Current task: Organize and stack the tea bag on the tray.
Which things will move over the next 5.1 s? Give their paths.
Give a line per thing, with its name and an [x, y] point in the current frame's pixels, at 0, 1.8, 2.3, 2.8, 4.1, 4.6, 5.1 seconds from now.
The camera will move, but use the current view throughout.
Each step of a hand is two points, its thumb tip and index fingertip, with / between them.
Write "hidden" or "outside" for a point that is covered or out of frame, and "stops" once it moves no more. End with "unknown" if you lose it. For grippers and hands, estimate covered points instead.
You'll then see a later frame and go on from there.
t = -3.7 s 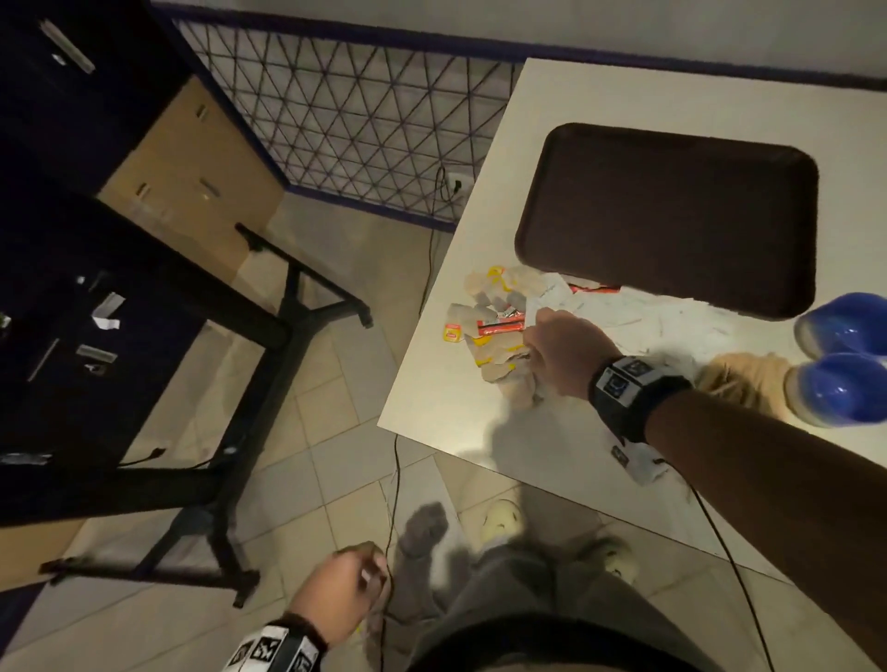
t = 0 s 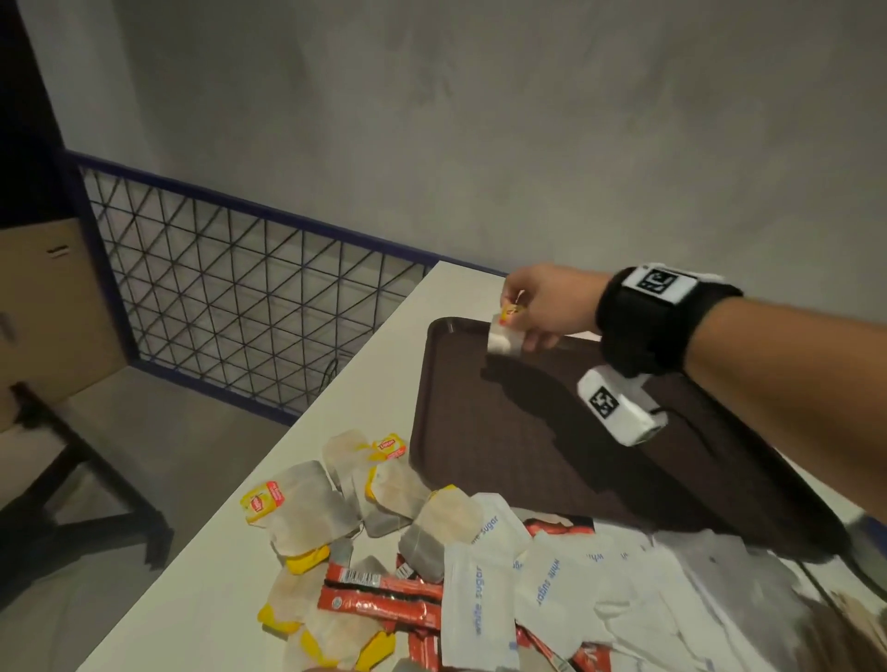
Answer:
tea bag with yellow tag: hidden hidden hidden hidden outside [447, 605] hidden

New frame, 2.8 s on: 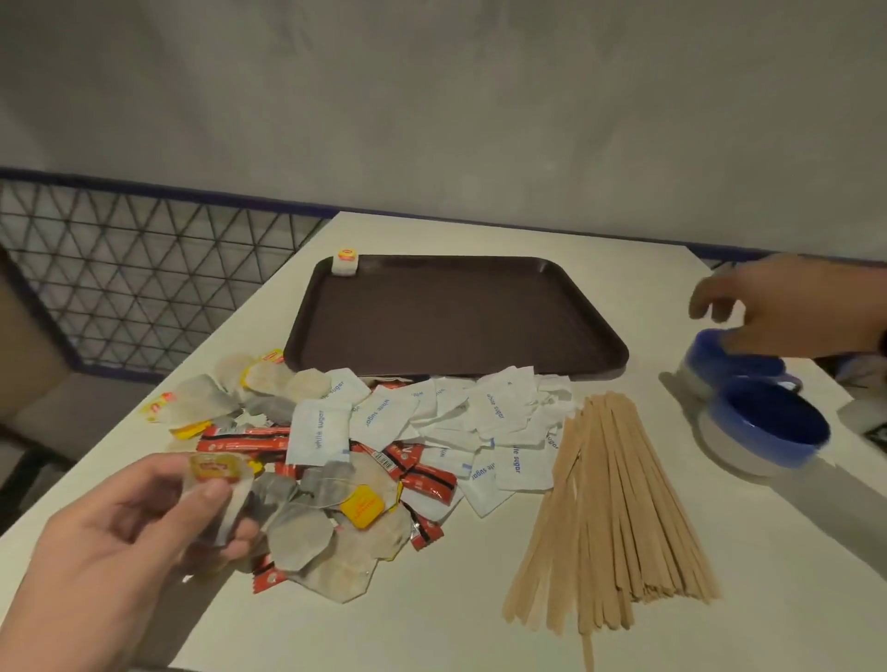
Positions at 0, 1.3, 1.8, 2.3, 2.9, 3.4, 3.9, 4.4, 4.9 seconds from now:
tea bag with yellow tag: hidden [275, 454] [317, 401] hidden hidden hidden hidden [373, 277] [373, 277]
tea bag with yellow tag: [305, 388] [305, 388] [305, 388] [305, 388] [305, 388] [305, 388] [305, 388] [305, 388] [305, 356]

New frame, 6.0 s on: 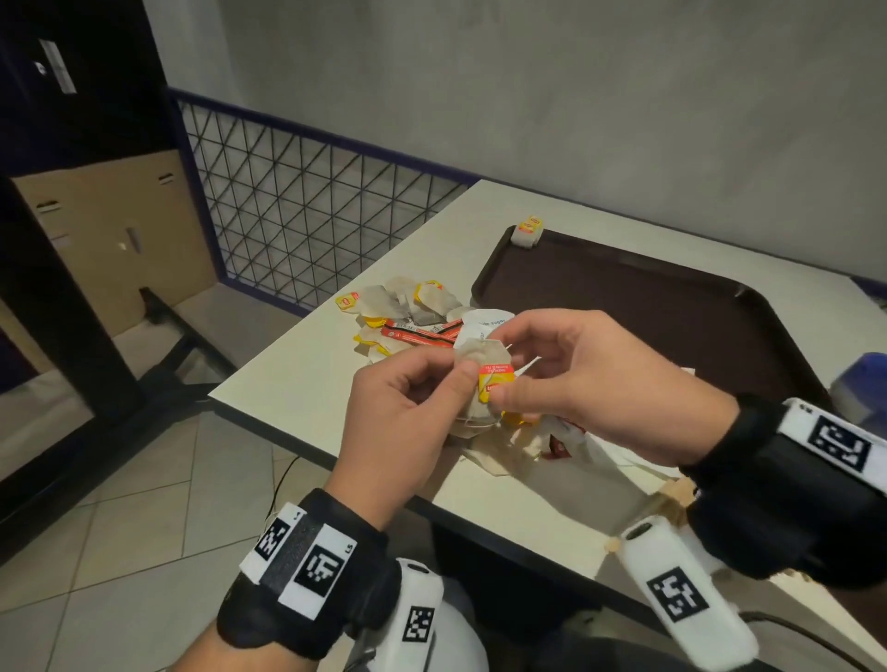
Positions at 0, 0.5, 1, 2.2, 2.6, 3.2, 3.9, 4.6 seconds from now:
tea bag with yellow tag: [481, 377] [477, 392] [491, 369] [573, 562] [567, 518] [578, 513] [599, 510] [503, 303]
left hand: [474, 365]/[482, 365] [469, 364]/[477, 363] [458, 344]/[478, 346] [579, 529]/[590, 546] [547, 522]/[525, 447] [568, 506]/[563, 480] [574, 504]/[573, 496] [452, 364]/[440, 327]
right hand: [489, 398]/[483, 360] [492, 398]/[500, 379] [521, 476]/[519, 471] [578, 525]/[572, 491] [605, 505]/[608, 487] [609, 513]/[614, 475] [586, 491]/[600, 445] [515, 293]/[527, 294]

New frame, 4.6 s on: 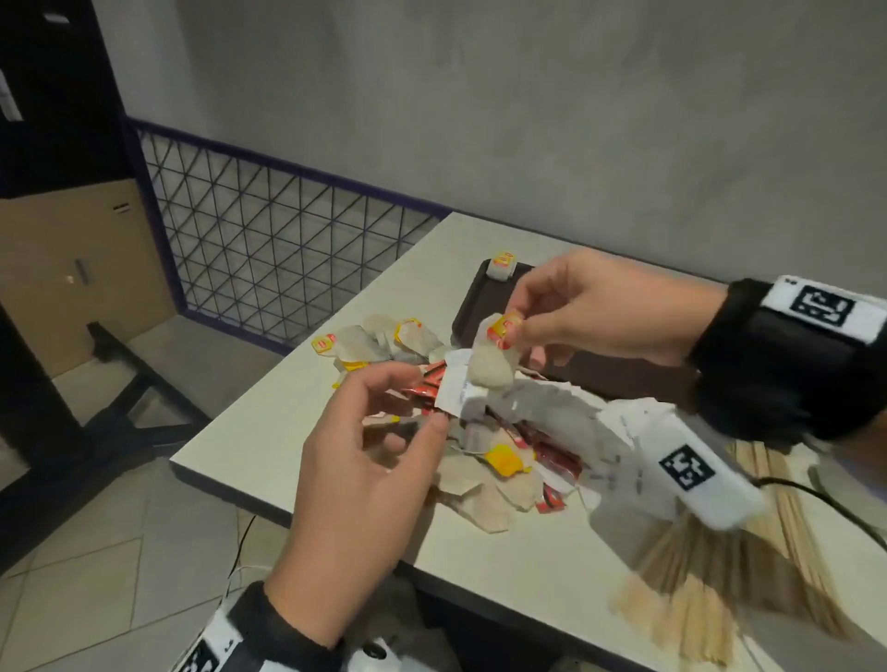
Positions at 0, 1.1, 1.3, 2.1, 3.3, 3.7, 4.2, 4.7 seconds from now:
tea bag with yellow tag: [492, 352] [494, 267] [494, 266] [499, 281] stops
tea bag with yellow tag: hidden hidden hidden hidden [532, 450] [518, 451] [512, 451] [504, 446]
right hand: [503, 339]/[514, 339] [507, 275]/[510, 255] [511, 272]/[520, 262] [477, 459]/[457, 435] [553, 391]/[540, 398] [525, 423]/[521, 429] [523, 410]/[511, 412] [501, 421]/[505, 429]

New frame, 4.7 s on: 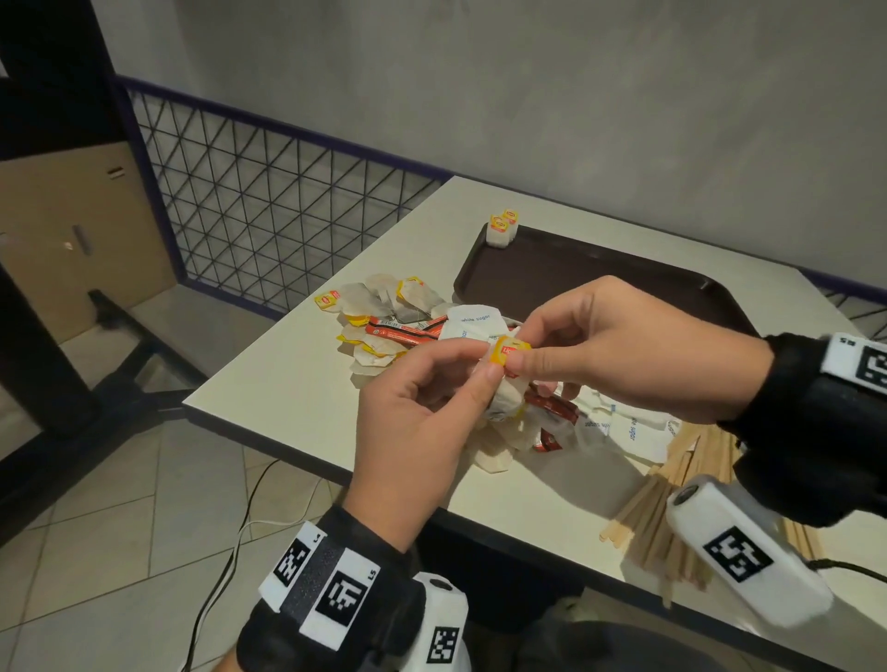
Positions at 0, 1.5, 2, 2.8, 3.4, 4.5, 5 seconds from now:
tea bag with yellow tag: [504, 381] hidden hidden [500, 238] stops
tea bag with yellow tag: hidden hidden hidden hidden [509, 371] [563, 461] [556, 448]

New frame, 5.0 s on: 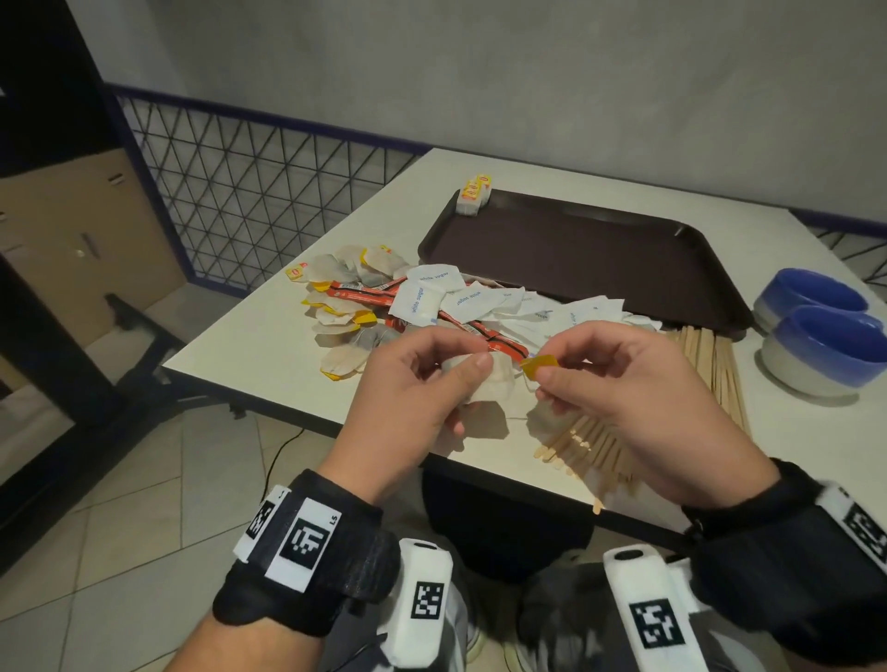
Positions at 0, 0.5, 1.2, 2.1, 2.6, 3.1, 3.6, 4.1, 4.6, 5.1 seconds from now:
tea bag with yellow tag: [488, 378] [483, 383] [484, 385] [479, 368] [495, 371] [489, 361] [461, 356] [472, 228] [469, 195] [464, 200]
left hand: [486, 358]/[486, 348] [482, 357]/[465, 356] [483, 363]/[474, 361] [482, 386]/[476, 342] [486, 378]/[489, 373] [487, 376]/[490, 372] [466, 363]/[446, 347] [382, 292]/[375, 280] [365, 296]/[361, 303] [374, 312]/[371, 333]
right hand: [539, 375]/[538, 365] [501, 394]/[539, 397] [510, 378]/[502, 357] [511, 374]/[515, 351] [507, 370]/[517, 348] [496, 362]/[500, 341] [471, 354]/[471, 326] [484, 223]/[496, 228] [484, 190]/[481, 190] [471, 209]/[479, 200]

